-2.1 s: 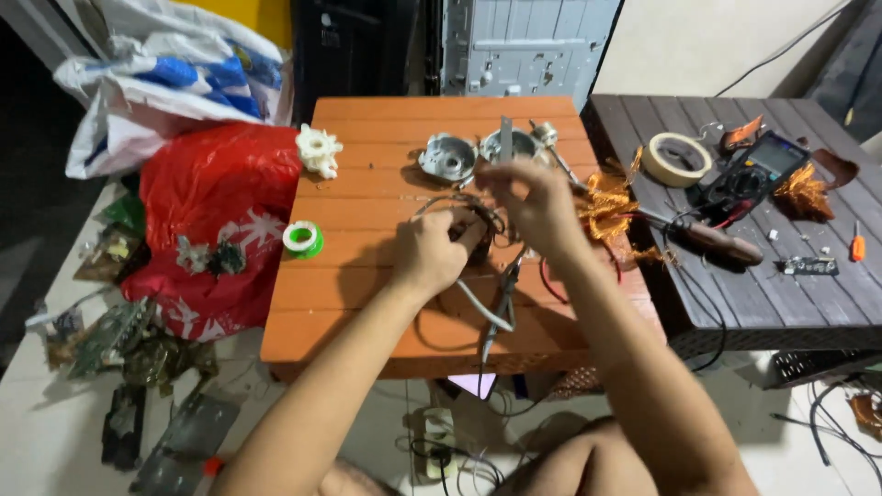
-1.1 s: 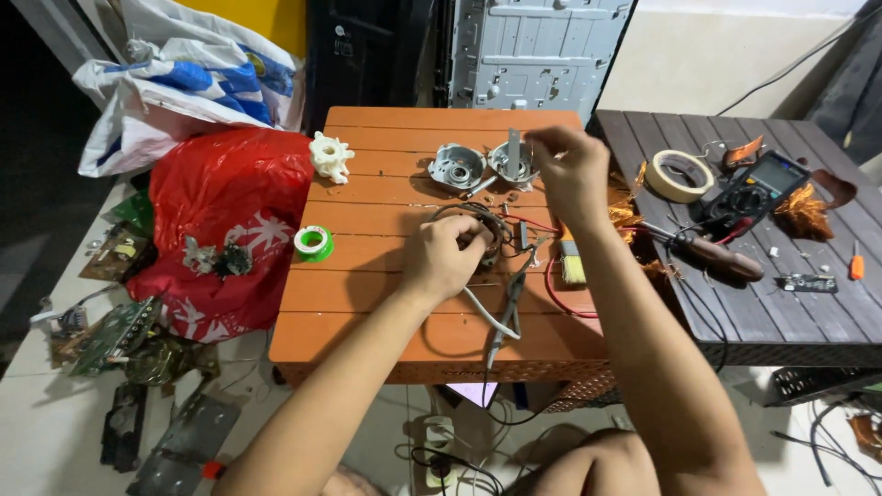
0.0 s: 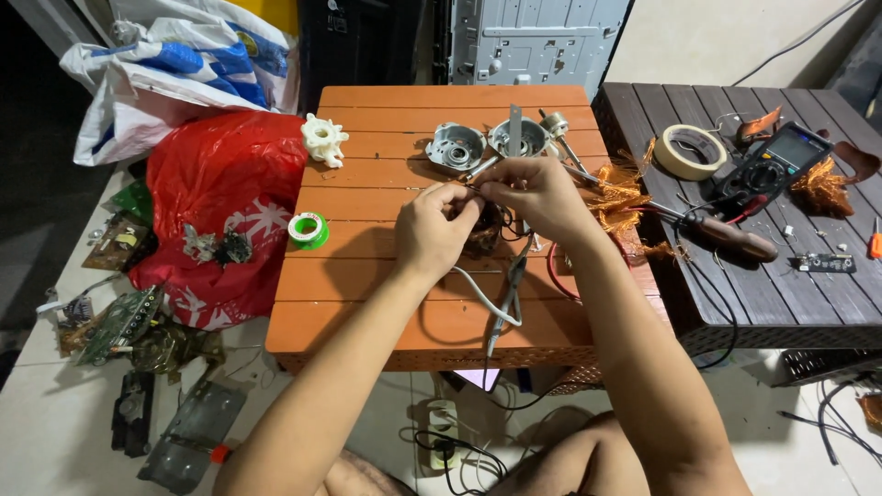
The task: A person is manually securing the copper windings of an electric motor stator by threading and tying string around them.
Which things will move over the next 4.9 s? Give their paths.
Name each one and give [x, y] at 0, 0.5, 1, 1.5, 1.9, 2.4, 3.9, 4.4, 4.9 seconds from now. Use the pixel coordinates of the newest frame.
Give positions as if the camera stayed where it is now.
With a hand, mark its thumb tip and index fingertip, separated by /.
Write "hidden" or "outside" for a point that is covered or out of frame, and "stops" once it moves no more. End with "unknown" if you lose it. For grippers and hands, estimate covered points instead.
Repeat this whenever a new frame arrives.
thin binding string: [475, 192] [476, 192] [476, 194] [477, 194] [477, 194] [492, 182] [497, 190] stops
right hand: [480, 194]/[479, 187] [488, 202]/[483, 193] [477, 204]/[488, 196] [485, 201]/[491, 195] [482, 204]/[494, 202] [515, 170]/[515, 178] stops

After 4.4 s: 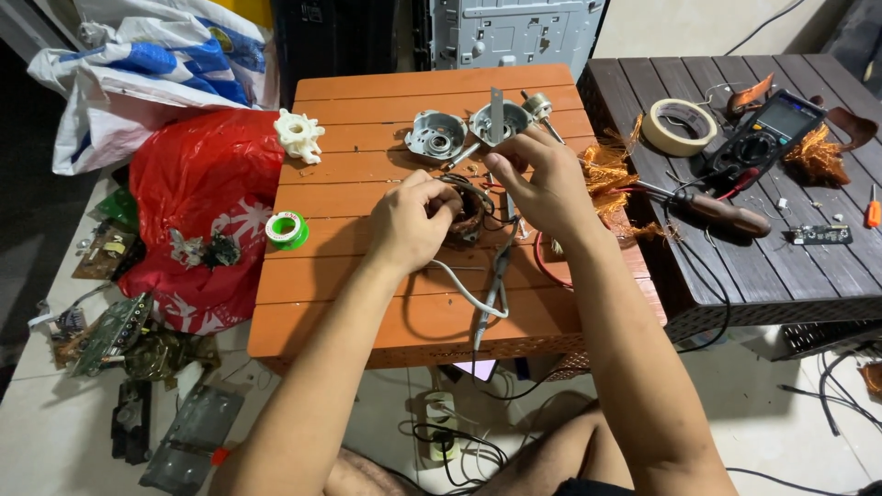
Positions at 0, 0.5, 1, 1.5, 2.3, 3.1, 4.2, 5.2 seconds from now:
thin binding string: [474, 182] [475, 182] [475, 182] [476, 225] [473, 227] [472, 229] [497, 307] [449, 114]
left hand: [454, 208]/[456, 203] [454, 207]/[457, 204] [460, 212]/[459, 208] [462, 218]/[463, 215] [465, 219]/[465, 219] [466, 220]/[464, 224] [467, 215]/[463, 224] [475, 229]/[468, 229]
right hand: [491, 158]/[493, 159] [491, 159]/[491, 161] [492, 159]/[493, 161] [478, 234]/[487, 227] [473, 242]/[478, 239] [476, 247]/[477, 241] [564, 365]/[565, 361] [439, 39]/[436, 43]

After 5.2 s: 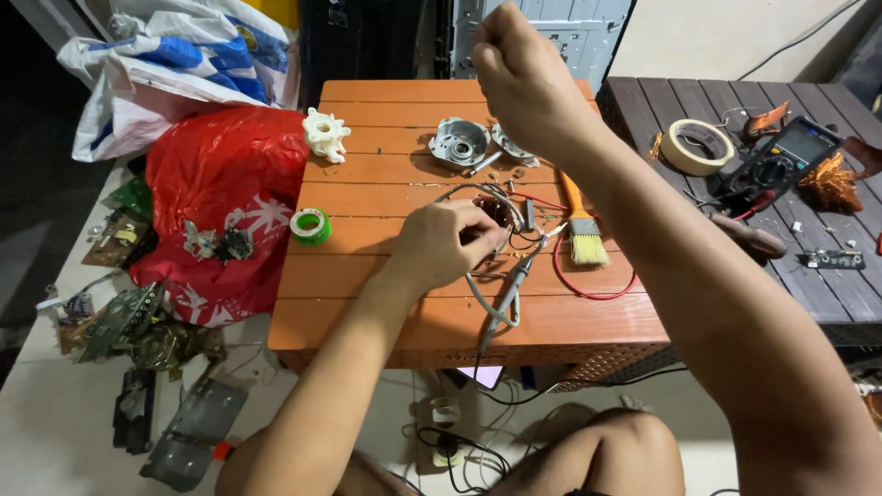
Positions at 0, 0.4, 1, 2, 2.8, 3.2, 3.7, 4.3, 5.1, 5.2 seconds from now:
copper-wound motor stator: [488, 225] [486, 231] [487, 232] [486, 235] [491, 229] [491, 223] [485, 218] [483, 224] [473, 218] [470, 218]
thin binding string: [485, 124] [489, 162] [493, 210] [500, 198] [490, 161] [498, 127] [515, 83] [553, 181] [511, 204] [510, 203]
left hand: [500, 236]/[491, 236] [487, 222]/[485, 225] [484, 198]/[485, 212] [495, 173]/[496, 175] [502, 233]/[495, 233] [500, 229]/[495, 228] [493, 226]/[487, 228] [495, 223]/[492, 216] [487, 215]/[482, 213] [484, 215]/[481, 213]
right hand: [482, 53]/[479, 56] [521, 115]/[531, 98] [506, 242]/[500, 223] [494, 229]/[497, 217] [494, 122]/[494, 125] [499, 82]/[495, 86] outside [602, 162]/[595, 145] [539, 210]/[539, 197] [541, 205]/[542, 198]

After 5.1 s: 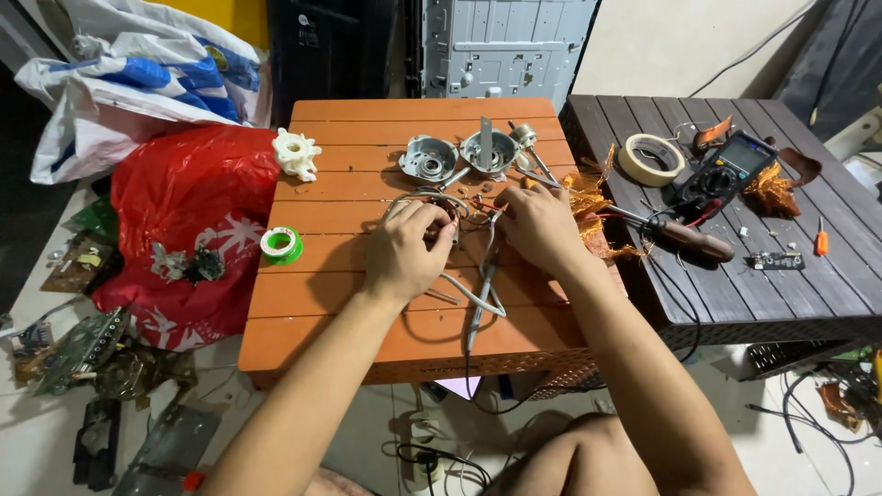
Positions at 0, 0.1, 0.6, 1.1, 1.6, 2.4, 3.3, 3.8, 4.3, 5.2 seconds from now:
flat metal blade: [485, 141] [485, 141] [479, 135] [507, 164] [492, 180] hidden [528, 187] stops
thin binding string: [475, 214] [474, 213] [442, 216] [437, 208] [442, 201] [442, 203] [429, 195] [421, 190] [380, 182] [387, 224]
left hand: [452, 226]/[447, 224] [449, 225]/[446, 224] [439, 216]/[439, 217] [432, 209]/[434, 204] [436, 206]/[433, 201] [432, 203]/[433, 203] [431, 206]/[429, 203] [413, 192]/[412, 193] [379, 171]/[347, 146] [353, 234]/[349, 237]
right hand: [504, 219]/[503, 206] [505, 214]/[506, 207] [487, 139]/[495, 144] [511, 165]/[508, 156] [485, 198]/[497, 155] [462, 208]/[461, 206] [406, 120]/[388, 111] [442, 209]/[434, 193] [441, 210]/[436, 201] [441, 212]/[438, 202]

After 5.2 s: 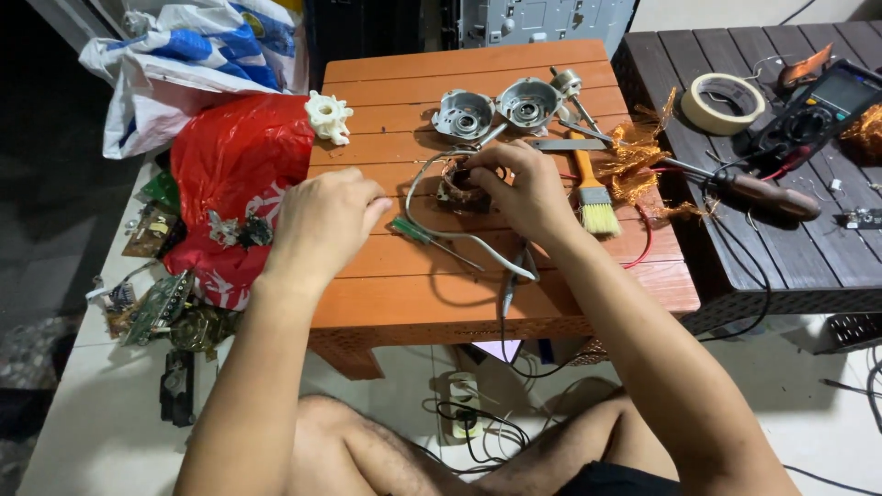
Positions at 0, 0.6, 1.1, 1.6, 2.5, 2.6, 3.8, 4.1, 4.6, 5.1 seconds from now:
thin binding string: [413, 190] [390, 191] [412, 122] [454, 156] [470, 157] [471, 157] [471, 163] [478, 163] [460, 195] [463, 198]
left hand: [379, 200]/[376, 204] [339, 198]/[331, 205] [377, 82]/[379, 87] [438, 159]/[439, 150] [462, 154]/[461, 150] [463, 160]/[463, 155] [470, 175]/[468, 166] [464, 183]/[466, 170] [457, 186]/[464, 175] [464, 186]/[471, 172]
right hand: [471, 176]/[467, 165] [475, 176]/[467, 163] [468, 193]/[467, 185] [478, 173]/[478, 167] [471, 170]/[471, 165] [471, 169]/[471, 164] [472, 168]/[472, 163] [500, 175]/[500, 178] [464, 204]/[460, 208] [451, 213]/[460, 206]

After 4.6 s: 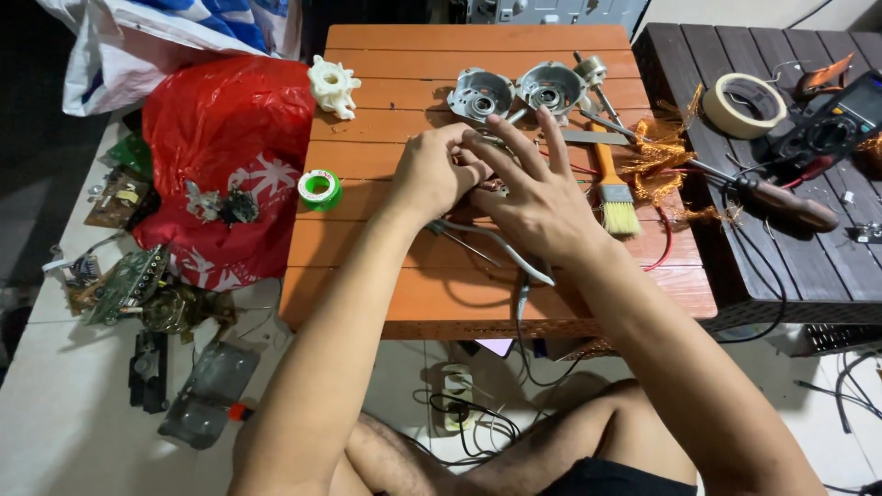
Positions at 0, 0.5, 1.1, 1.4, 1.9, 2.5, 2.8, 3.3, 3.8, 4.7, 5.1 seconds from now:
copper-wound motor stator: [480, 176] [488, 179] [496, 179] [497, 179] [496, 178] [495, 171] [491, 176] [482, 176] stops
thin binding string: [480, 179] [485, 183] [515, 225] [518, 235] [528, 196] [513, 86] [502, 118] [486, 163] [485, 139] [487, 128] [480, 128]
left hand: [475, 170]/[483, 158] [485, 170]/[492, 155] [492, 181]/[502, 164] [492, 183]/[502, 172] [493, 180]/[502, 174] [500, 176]/[501, 173] [489, 168]/[491, 167] [479, 152]/[485, 160] [475, 127]/[478, 135] [471, 126]/[475, 132] [466, 121]/[469, 129]
right hand: [484, 189]/[479, 193] [475, 199]/[483, 192] [550, 269]/[546, 269] [563, 293]/[560, 297] [557, 213]/[562, 213] [515, 7]/[515, 10] [522, 26]/outside [497, 190]/[490, 176] [499, 163]/[491, 143] [496, 127]/[496, 115] [493, 134]/[490, 122]

